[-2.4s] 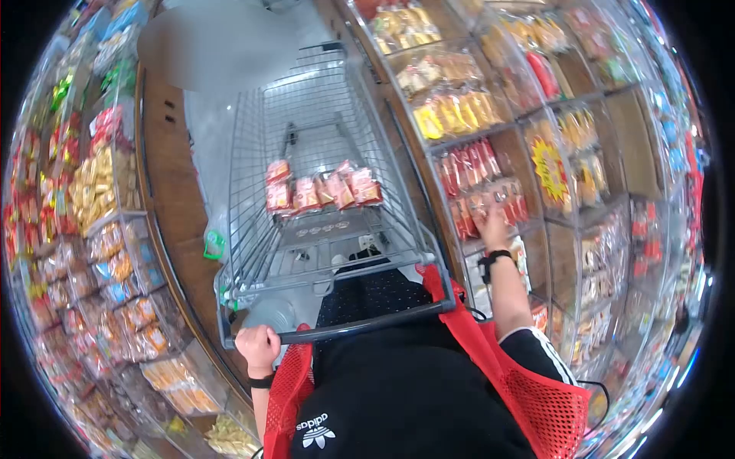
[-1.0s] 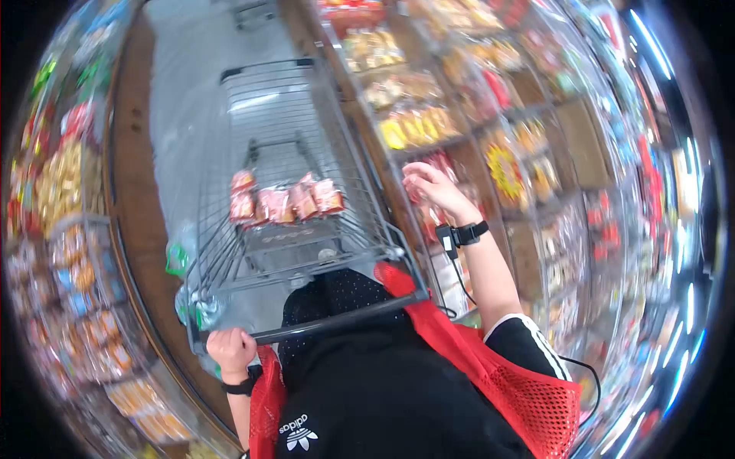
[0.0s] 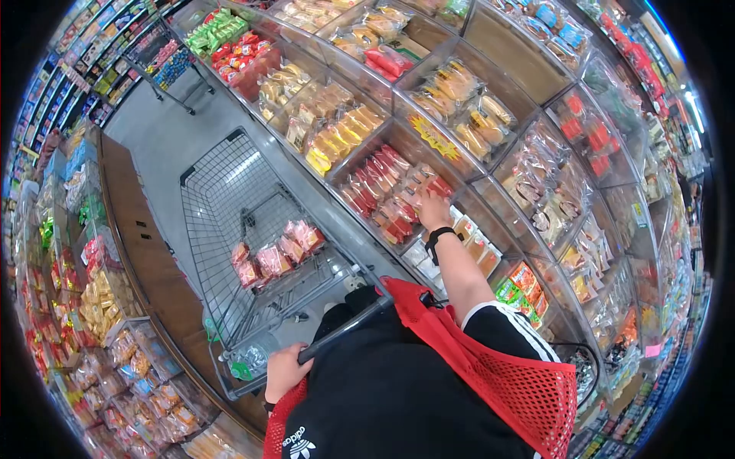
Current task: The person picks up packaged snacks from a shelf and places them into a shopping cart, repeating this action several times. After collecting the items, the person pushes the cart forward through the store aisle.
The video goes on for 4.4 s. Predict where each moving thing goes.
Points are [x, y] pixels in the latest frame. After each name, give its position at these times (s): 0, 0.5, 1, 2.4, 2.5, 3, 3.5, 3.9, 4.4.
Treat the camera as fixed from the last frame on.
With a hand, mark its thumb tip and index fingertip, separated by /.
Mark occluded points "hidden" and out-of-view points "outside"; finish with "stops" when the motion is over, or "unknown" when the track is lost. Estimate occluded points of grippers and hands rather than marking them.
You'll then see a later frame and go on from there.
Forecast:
grey wire shopping cart: [270, 247] [253, 254] [235, 256] [238, 248] [239, 247] [235, 249] [235, 249] [232, 257] [223, 257]
pink and red snack packet: [418, 195] [413, 194] [317, 198] hidden hidden hidden hidden hidden hidden
pink and red snack packet: hidden hidden hidden [416, 190] [414, 193] [414, 187] [408, 187] [281, 207] [287, 247]
left hand: [312, 360]/[304, 348] [295, 372]/[278, 363] [285, 366]/[266, 370] stops
right hand: [424, 206]/[425, 192] [412, 206]/[409, 189] [324, 206]/[326, 192] [414, 204]/[420, 191] [414, 218]/[416, 203] [411, 201]/[423, 176] [413, 190]/[417, 183] [298, 210]/[298, 194] [292, 247]/[290, 244]

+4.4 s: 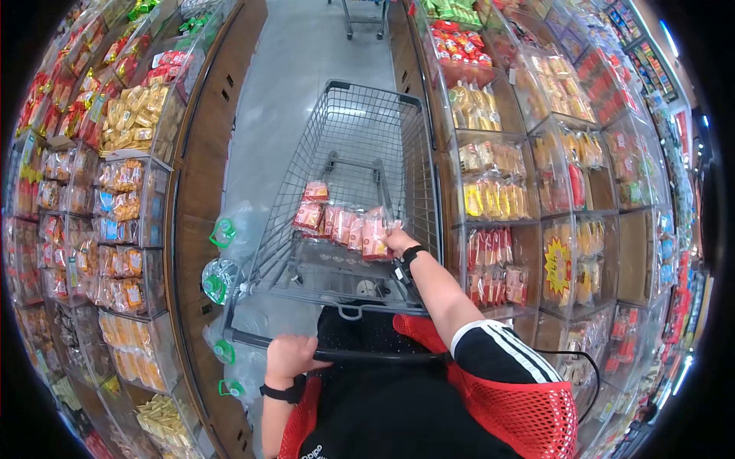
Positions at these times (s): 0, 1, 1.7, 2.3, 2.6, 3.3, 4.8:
grey wire shopping cart: [350, 212] [385, 221] [376, 219] [340, 216] [348, 218] [379, 218] [356, 255]
pink and red snack packet: [516, 283] [510, 281] [520, 261] [346, 233] [358, 237] stops
left hand: [328, 361]/[307, 352] [329, 362]/[306, 352] [334, 362]/[304, 354] [328, 358]/[306, 350] [329, 358]/[307, 351] [336, 361]/[308, 355] [426, 365]/[426, 328]
right hand: [379, 239]/[377, 234] [519, 273]/[527, 267] [518, 271]/[523, 269] [350, 239]/[354, 238] [375, 253]/[375, 245] [471, 269]/[472, 260] [462, 263]/[460, 254]

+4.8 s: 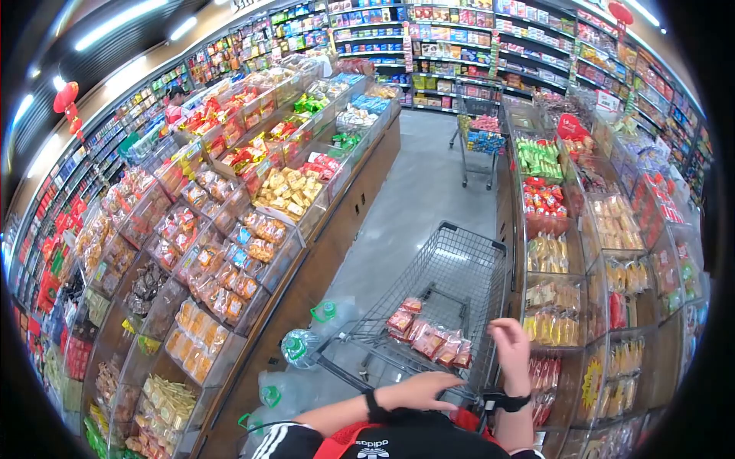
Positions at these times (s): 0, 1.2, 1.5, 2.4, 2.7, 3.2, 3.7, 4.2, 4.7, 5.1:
grey wire shopping cart: [436, 316] [436, 316] [436, 316] [441, 319] [444, 321] [447, 333] [433, 349] [424, 359] [424, 360] [421, 365]
left hand: [455, 407]/[463, 382] [477, 417]/[478, 406] [477, 417]/[476, 405] [345, 352]/[331, 332] [346, 343]/[329, 339] [349, 363]/[332, 358] [353, 378]/[337, 371] [353, 381]/[338, 374] [353, 382]/[338, 375] [346, 389]/[332, 381]
right hand: [494, 331]/[493, 325] [500, 338]/[498, 338] [470, 350]/[470, 348] [478, 412]/[494, 397] [480, 410]/[494, 397] [493, 416]/[502, 403] [485, 437]/[485, 419] [442, 439]/[448, 440] [450, 429]/[455, 439] [444, 440]/[448, 448]

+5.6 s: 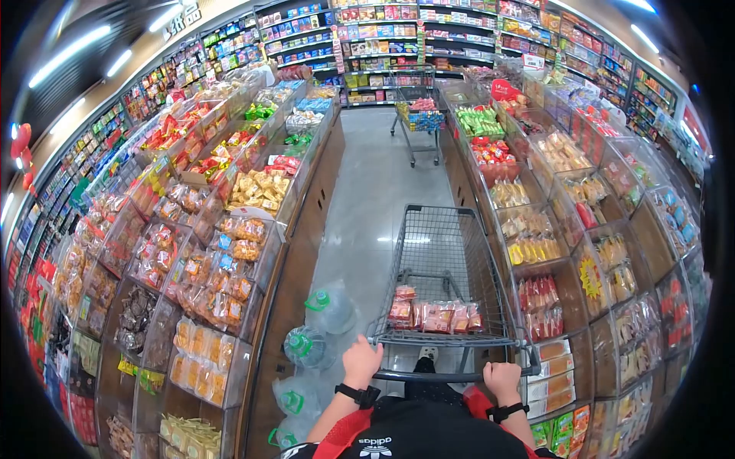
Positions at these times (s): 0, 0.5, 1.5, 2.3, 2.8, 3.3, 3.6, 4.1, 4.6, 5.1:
grey wire shopping cart: [439, 290] [439, 287] [443, 300] [434, 282] [424, 280] [427, 279] [427, 278] [429, 279] [429, 279] [429, 273]
pink and red snack packet: [404, 293] [404, 293] [404, 293] [404, 293] [404, 295] [408, 308] [403, 311] stops
right hand: [488, 365]/[493, 372] [489, 352]/[494, 360] [489, 376]/[496, 380] [424, 302]/[423, 305] [410, 298]/[414, 301] [410, 321]/[410, 322] [410, 323]/[410, 323] [401, 322]/[412, 315] [400, 307]/[401, 309] [415, 310]/[416, 312]

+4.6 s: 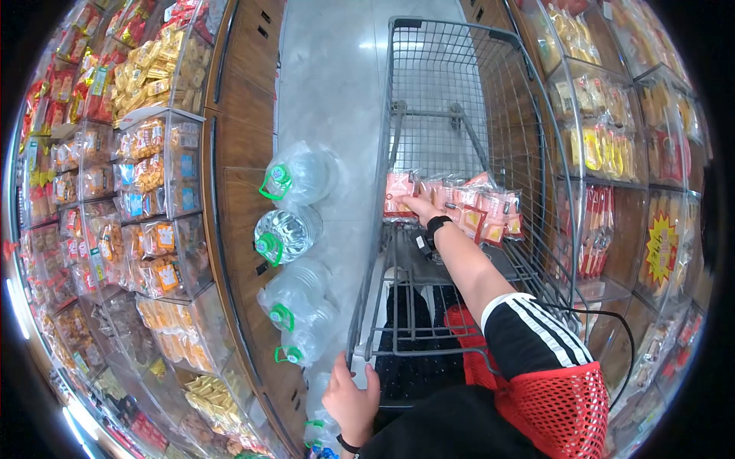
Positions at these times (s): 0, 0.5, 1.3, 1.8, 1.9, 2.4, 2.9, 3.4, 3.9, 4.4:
grey wire shopping cart: [454, 189] [462, 208] [497, 295] [522, 252] [518, 244] [503, 213] [499, 199] [496, 212] [489, 209] [477, 200]
pink and red snack packet: [431, 195] [427, 196] [614, 335] [631, 329] [621, 305] [621, 216] [616, 208] [614, 211] stops
pink and red snack packet: hidden hidden hidden hidden hidden hidden hidden [554, 244] [488, 215] [495, 221]
right hand: [396, 198]/[398, 196] [421, 205]/[422, 203] [602, 370]/[613, 346] [627, 347]/[633, 333] [616, 327]/[623, 314] [622, 231]/[632, 227] [621, 220]/[630, 208] [630, 217]/[639, 201] [492, 210]/[498, 206] [491, 218]/[498, 213]

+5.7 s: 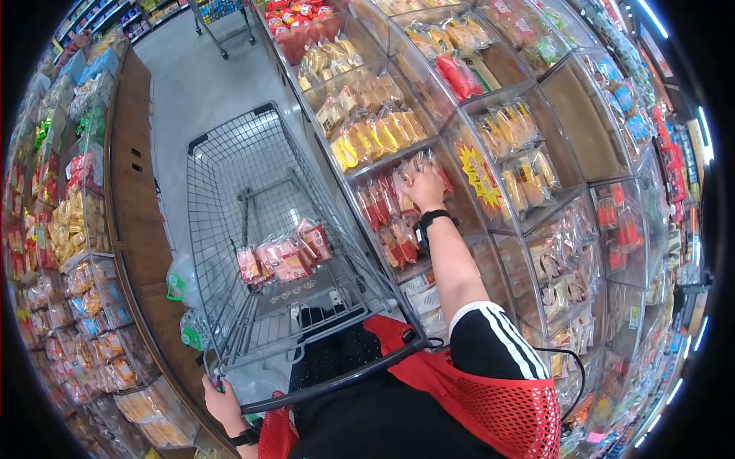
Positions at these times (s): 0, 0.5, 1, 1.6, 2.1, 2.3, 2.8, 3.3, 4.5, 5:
grey wire shopping cart: [281, 241] [280, 242] [279, 243] [266, 252] [244, 249] [239, 250] [226, 257] [263, 263] [274, 254] [270, 254]
pink and red snack packet: [288, 263] [288, 263] [288, 263] [288, 263] [281, 260] [280, 261] [262, 263] [459, 211] [400, 215] [385, 199]
right hand: [402, 185]/[409, 173] [396, 217]/[404, 182] [408, 210]/[404, 183] [320, 207]/[318, 194] [288, 263]/[287, 250] [287, 260]/[289, 250] [270, 262]/[268, 256] [472, 229]/[476, 226] [400, 212]/[402, 208] [382, 212]/[385, 183]

